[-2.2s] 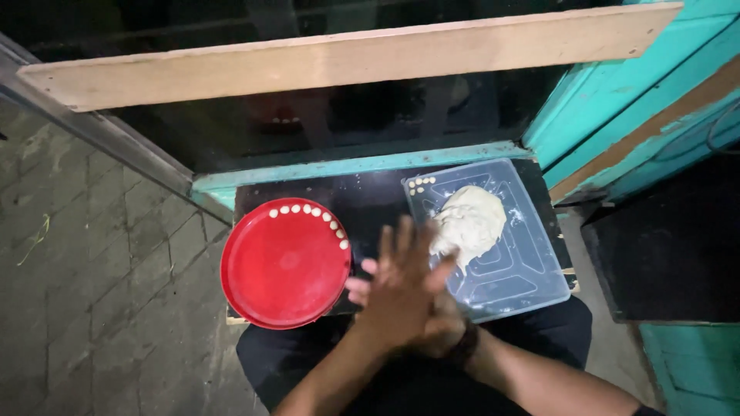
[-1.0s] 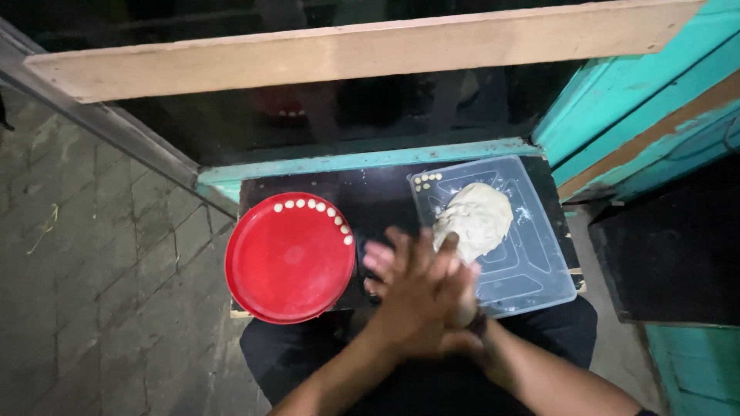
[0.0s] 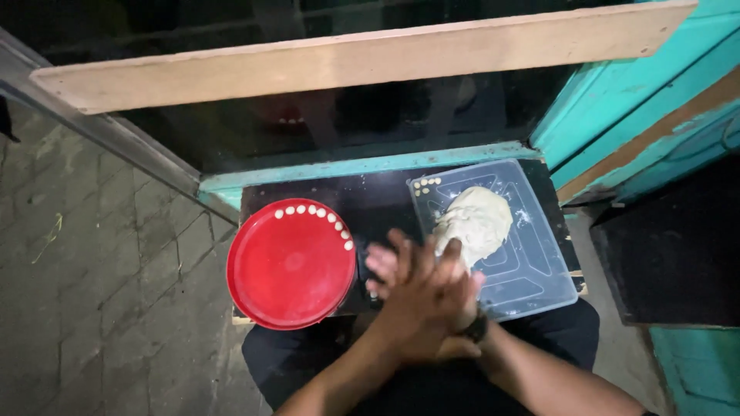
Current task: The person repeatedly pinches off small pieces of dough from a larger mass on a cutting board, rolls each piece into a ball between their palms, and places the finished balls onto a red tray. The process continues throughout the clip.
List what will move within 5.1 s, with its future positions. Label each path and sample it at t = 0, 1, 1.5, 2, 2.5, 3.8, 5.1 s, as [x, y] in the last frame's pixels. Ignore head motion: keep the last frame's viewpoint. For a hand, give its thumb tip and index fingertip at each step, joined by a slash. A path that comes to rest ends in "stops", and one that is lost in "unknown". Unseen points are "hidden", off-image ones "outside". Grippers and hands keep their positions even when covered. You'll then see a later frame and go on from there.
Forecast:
left hand: [475, 346]/[474, 263] [471, 331]/[467, 263] [451, 293]/[449, 241] [475, 331]/[462, 261] [424, 281]/[402, 235] [352, 259]/[351, 256] [348, 260]/[351, 254]
right hand: [482, 274]/[432, 232] [463, 236]/[403, 235] [456, 245]/[395, 241] [441, 256]/[398, 250] [418, 268]/[402, 269] [427, 265]/[410, 273] [428, 269]/[414, 276]

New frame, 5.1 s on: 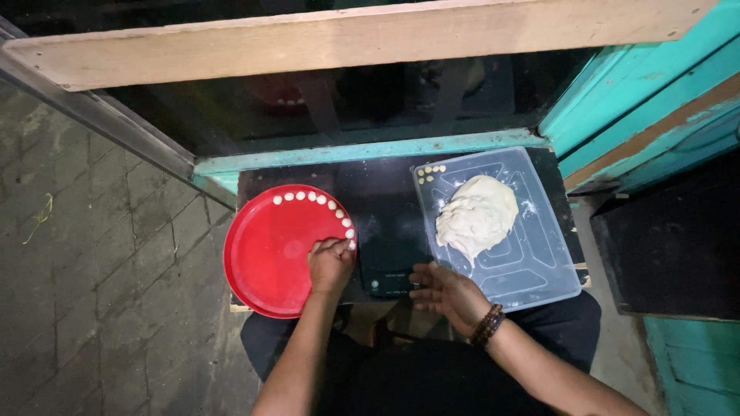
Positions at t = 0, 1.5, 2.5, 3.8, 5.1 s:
small dough ball: [351, 245] [342, 231] stops
small dough ball: hidden hidden hidden [490, 264] [412, 253]
left hand: [348, 250]/[351, 243] [350, 276]/[343, 283] [382, 317]/[388, 306] [375, 330]/[370, 335] [372, 327]/[373, 323]
right hand: [432, 262]/[417, 269] [459, 258]/[477, 257] [474, 258]/[475, 252] [483, 267]/[480, 259] [413, 257]/[410, 248]

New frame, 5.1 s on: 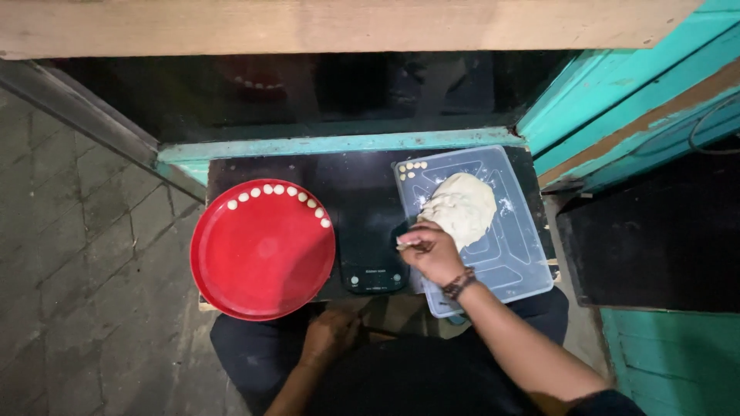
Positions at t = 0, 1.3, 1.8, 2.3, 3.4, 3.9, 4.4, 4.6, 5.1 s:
small dough ball: [400, 246] [391, 243] [383, 249] [375, 256] hidden [356, 283] [352, 281] [360, 283] hidden
left hand: [356, 322]/[357, 317] [353, 322]/[354, 319] [370, 293]/[373, 289] [357, 268]/[360, 256] [381, 254]/[383, 229] [345, 247]/[359, 234] [318, 248]/[365, 234] [347, 246]/[373, 233] [424, 275]/[426, 228]
right hand: [401, 250]/[398, 241] [397, 246]/[393, 239] [394, 246]/[389, 246] [379, 259]/[376, 250] [377, 279]/[383, 269] [445, 236]/[439, 234] [452, 232]/[447, 226] [460, 232]/[453, 225] [473, 261]/[442, 208]

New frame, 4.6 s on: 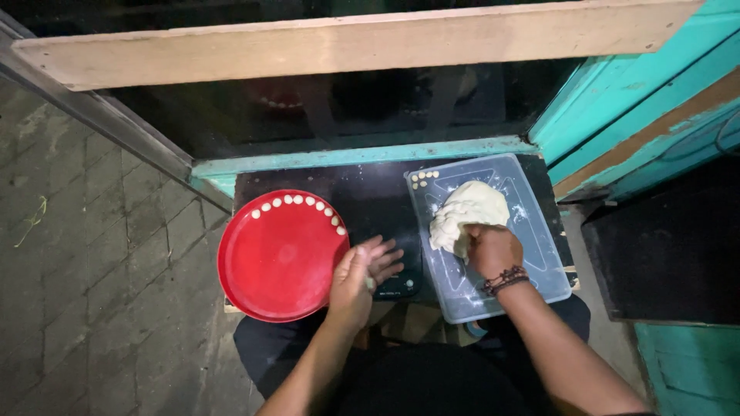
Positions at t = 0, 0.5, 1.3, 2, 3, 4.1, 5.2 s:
left hand: [357, 247]/[382, 236] [424, 270]/[427, 226] [499, 335]/[502, 285] [493, 332]/[504, 278] [491, 308]/[478, 254] [468, 336]/[471, 251] [440, 283]/[415, 214]
right hand: [471, 237]/[465, 231] [472, 257]/[443, 208] [444, 240]/[393, 224] [445, 250]/[381, 243] [468, 238]/[411, 240] [447, 252]/[388, 242] [403, 303]/[409, 303]

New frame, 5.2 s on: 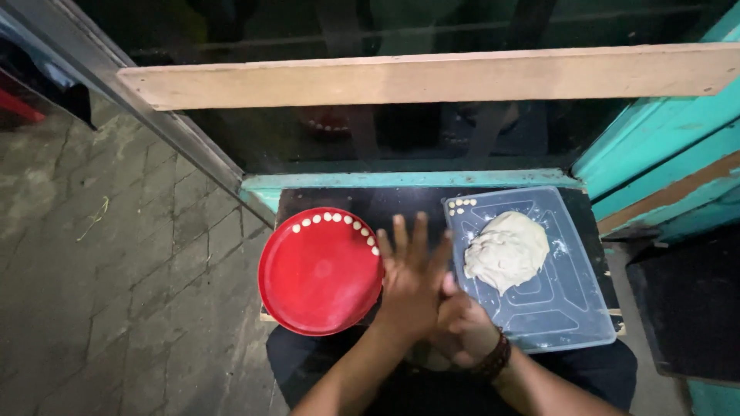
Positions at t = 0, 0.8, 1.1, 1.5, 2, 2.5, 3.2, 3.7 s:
small dough ball: hidden [395, 272] [365, 257] [377, 256] stops
left hand: [473, 303]/[452, 235] [399, 282]/[393, 272] [365, 262]/[364, 256] [374, 262]/[377, 263] [371, 267]/[377, 261] [371, 275]/[371, 271] [378, 295]/[373, 301] [387, 304]/[383, 294]
right hand: [433, 322]/[439, 322] [458, 262]/[430, 253] [465, 273]/[444, 272] [476, 284]/[460, 281] [486, 288]/[473, 286] [515, 294]/[510, 295] [496, 272]/[500, 263] [502, 272]/[504, 273]

